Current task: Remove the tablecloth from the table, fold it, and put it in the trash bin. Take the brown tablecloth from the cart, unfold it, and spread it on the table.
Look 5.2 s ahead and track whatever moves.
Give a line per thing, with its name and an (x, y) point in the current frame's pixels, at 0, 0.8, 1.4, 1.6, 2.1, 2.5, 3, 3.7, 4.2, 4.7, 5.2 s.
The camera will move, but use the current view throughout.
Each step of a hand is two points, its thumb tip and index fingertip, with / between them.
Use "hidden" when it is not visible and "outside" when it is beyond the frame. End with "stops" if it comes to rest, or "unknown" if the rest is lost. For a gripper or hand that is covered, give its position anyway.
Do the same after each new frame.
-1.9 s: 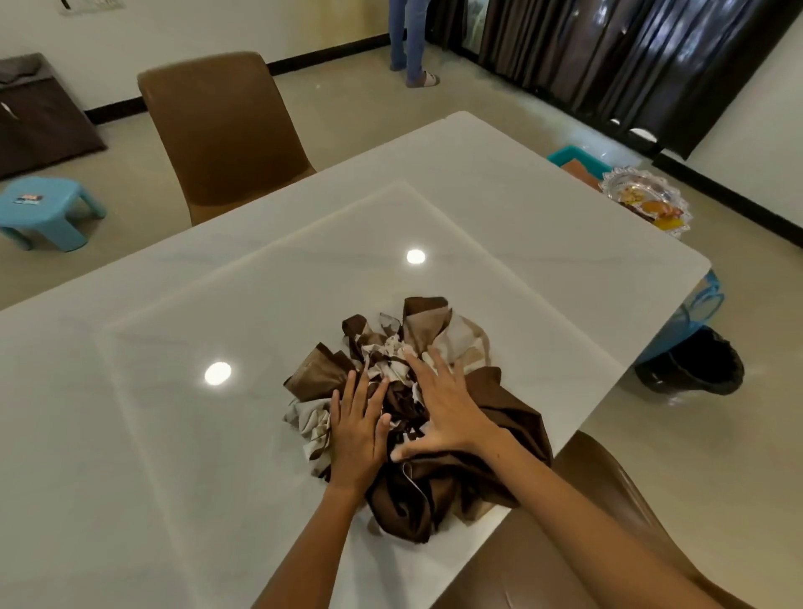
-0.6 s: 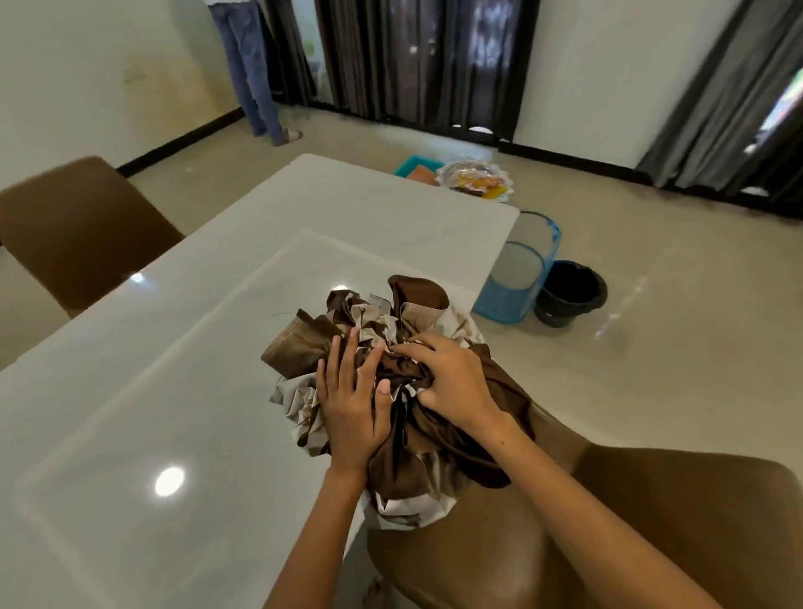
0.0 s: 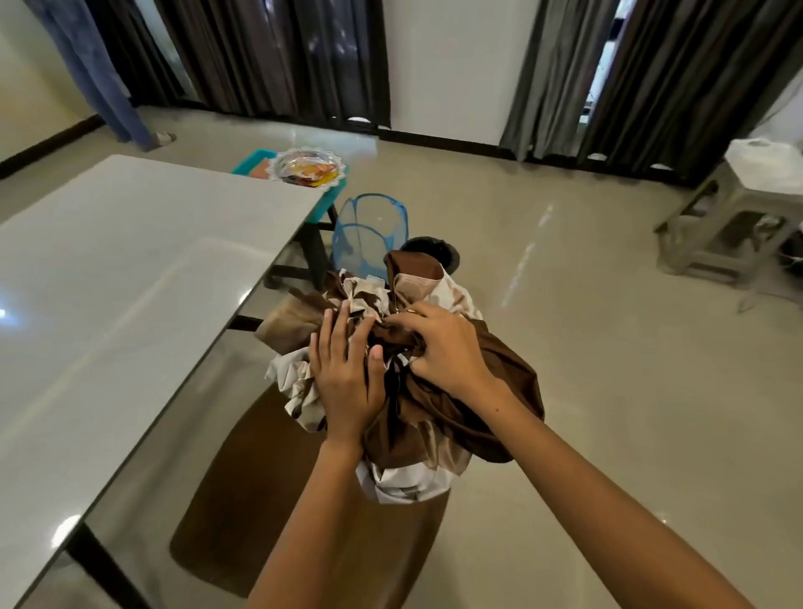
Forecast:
brown and white patterned tablecloth: (401, 377) (454, 244) (420, 192) (407, 194) (395, 219) (391, 236) (392, 244) (371, 255) stops
left hand: (372, 337)/(369, 313) (450, 166)/(444, 163) (405, 124)/(400, 127) (387, 130)/(383, 130) (366, 164)/(362, 163) (362, 188)/(354, 191) (358, 206)/(349, 219) (362, 212)/(348, 216) (360, 188)/(354, 197) (324, 107)/(317, 116) (257, 104)/(255, 115)
right hand: (413, 353)/(386, 318) (470, 181)/(453, 167) (419, 132)/(407, 125) (401, 139)/(390, 132) (384, 177)/(373, 170) (380, 199)/(368, 194) (383, 208)/(371, 205) (376, 216)/(371, 213) (368, 191)/(366, 193) (324, 113)/(320, 115) (266, 115)/(263, 117)

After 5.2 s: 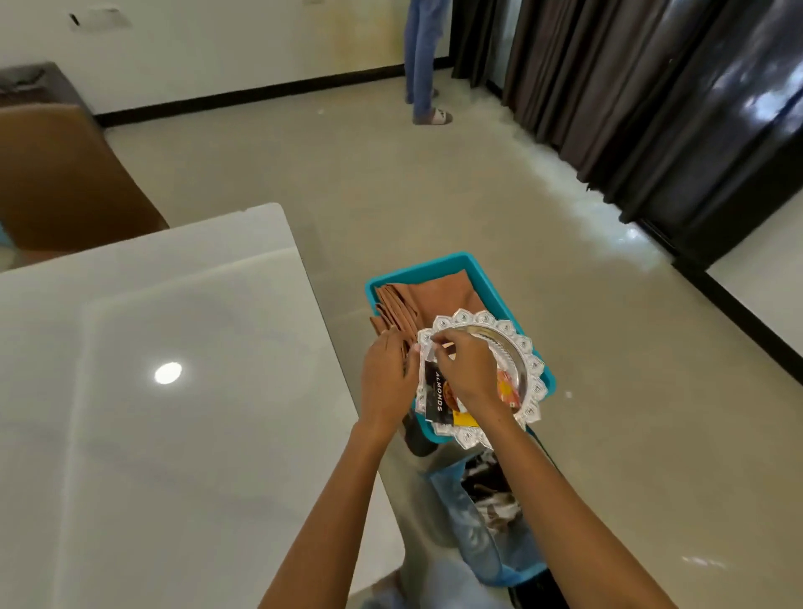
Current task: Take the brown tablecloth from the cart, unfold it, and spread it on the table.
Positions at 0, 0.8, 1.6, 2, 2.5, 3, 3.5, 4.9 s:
plain rust-brown tablecloth: (429, 305) (433, 299) (432, 325) (434, 328) (430, 328) (431, 306) (427, 308) (386, 248)
left hand: (419, 343)/(415, 336) (394, 288)/(391, 284) (418, 293)/(413, 293) (422, 300)/(415, 301) (420, 299)/(413, 297) (435, 294)/(414, 278) (434, 299)/(428, 277) (396, 218)/(372, 209)
right hand: (437, 344)/(432, 338) (404, 287)/(408, 276) (437, 311)/(436, 274) (439, 312)/(435, 289) (446, 316)/(435, 288) (451, 290)/(444, 281) (443, 302)/(436, 277) (399, 209)/(399, 188)

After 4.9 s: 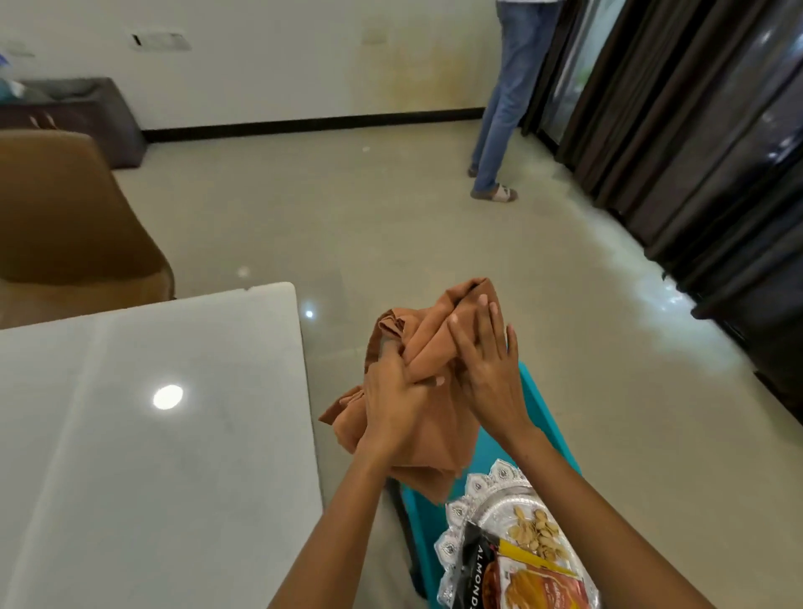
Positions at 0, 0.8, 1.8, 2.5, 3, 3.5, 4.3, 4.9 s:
plain rust-brown tablecloth: (424, 389) outside outside outside outside outside outside outside
left hand: (446, 363)/(411, 337) outside outside outside outside outside outside outside
right hand: (452, 348)/(454, 311) outside/(82, 608) outside outside outside outside outside outside

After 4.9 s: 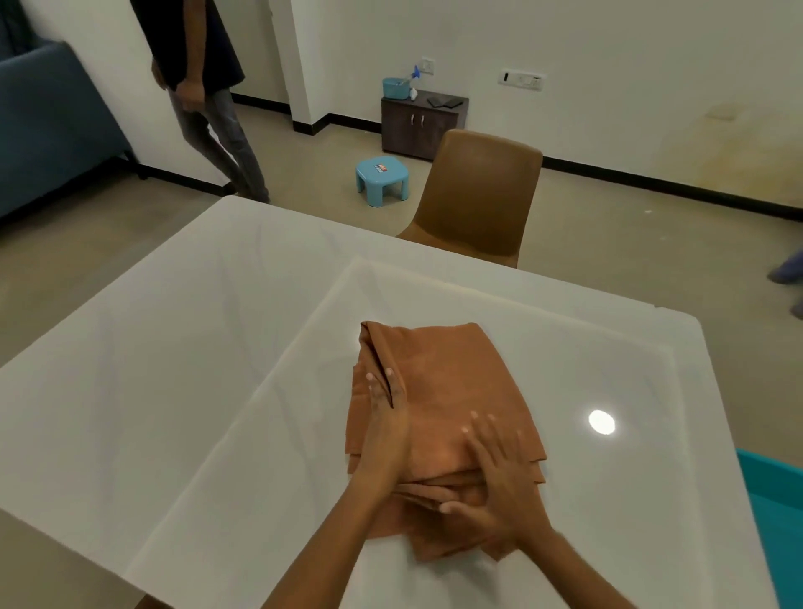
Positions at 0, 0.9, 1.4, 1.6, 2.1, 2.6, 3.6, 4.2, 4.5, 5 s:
plain rust-brown tablecloth: (442, 427) (489, 372) (417, 418) (415, 418) (412, 446) (411, 443) (404, 443) (421, 418) (421, 414) (425, 454)
left hand: (417, 405)/(375, 359) (413, 283)/(418, 234) (323, 402)/(318, 377) (380, 433)/(377, 427) (356, 455)/(349, 428) (349, 497)/(353, 443) (318, 433)/(311, 405) (384, 407)/(371, 365) (412, 439)/(405, 398) (411, 517)/(378, 474)
right hand: (440, 497)/(464, 424) (540, 304)/(529, 292) (406, 483)/(426, 467) (445, 448)/(460, 429) (444, 499)/(459, 453) (428, 475)/(428, 457) (449, 477)/(431, 461) (506, 275)/(496, 262) (457, 435)/(455, 403) (456, 539)/(464, 486)

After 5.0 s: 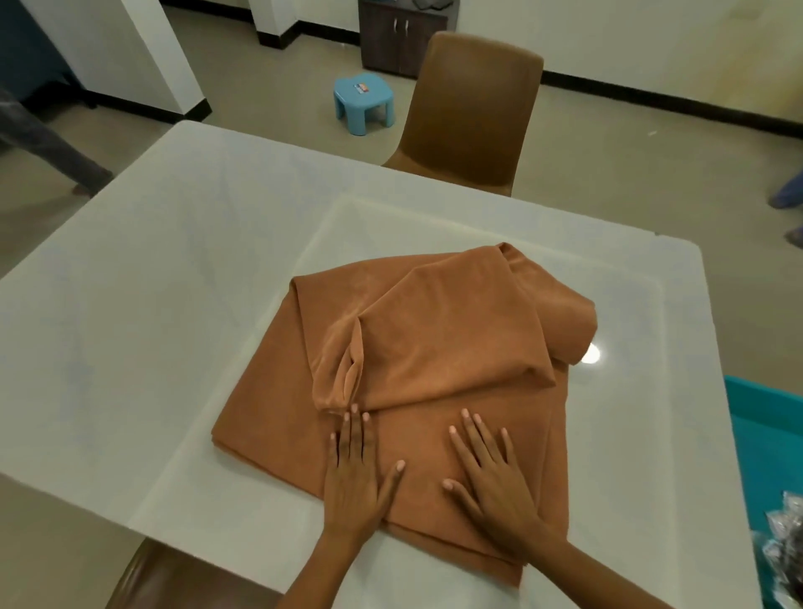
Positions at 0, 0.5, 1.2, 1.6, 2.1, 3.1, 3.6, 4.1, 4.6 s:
plain rust-brown tablecloth: (414, 396) (408, 394) (408, 389) (405, 384) (410, 388) (429, 372) (394, 362) (371, 363) (341, 389)
left hand: (400, 456)/(366, 416) (415, 453)/(399, 406) (410, 439)/(392, 392) (466, 416)/(452, 386) (479, 393)/(458, 356) (261, 278)/(259, 275) (332, 357)/(314, 333) (252, 346)/(236, 319) (246, 357)/(224, 334)
right hand: (445, 474)/(454, 424) (463, 302)/(455, 308) (456, 356)/(459, 323) (510, 355)/(525, 328) (496, 364)/(516, 331) (463, 398)/(477, 363) (446, 408)/(456, 377) (449, 404)/(454, 371) (458, 447)/(468, 410)

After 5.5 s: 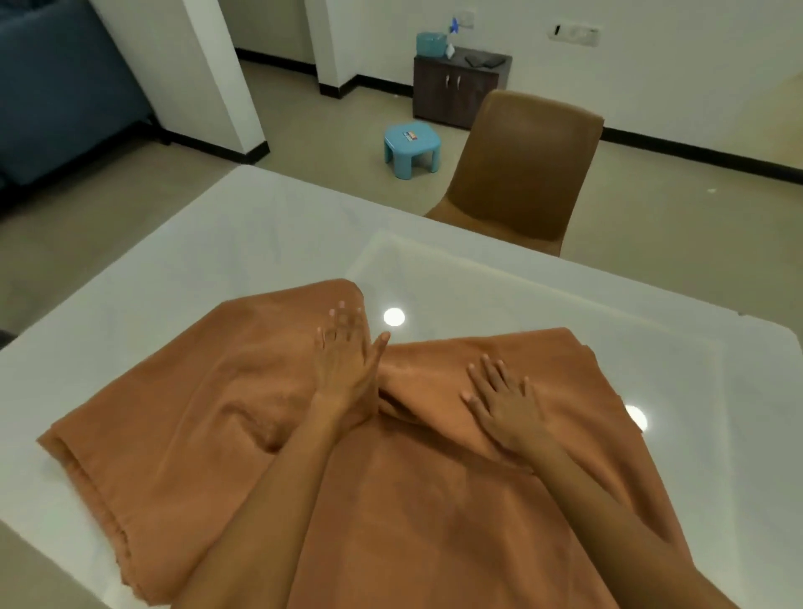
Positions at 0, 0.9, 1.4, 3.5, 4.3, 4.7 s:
plain rust-brown tablecloth: (376, 458) (381, 399) (378, 395) (374, 399) (390, 457) (432, 497)
left hand: (381, 335)/(355, 309) (318, 293)/(302, 279) (320, 317)/(298, 294) (408, 467)/(393, 430) outside/(502, 575) outside
right hand: (466, 390)/(471, 360) (485, 335)/(502, 317) (449, 322)/(453, 300) (395, 542)/(402, 494) outside outside

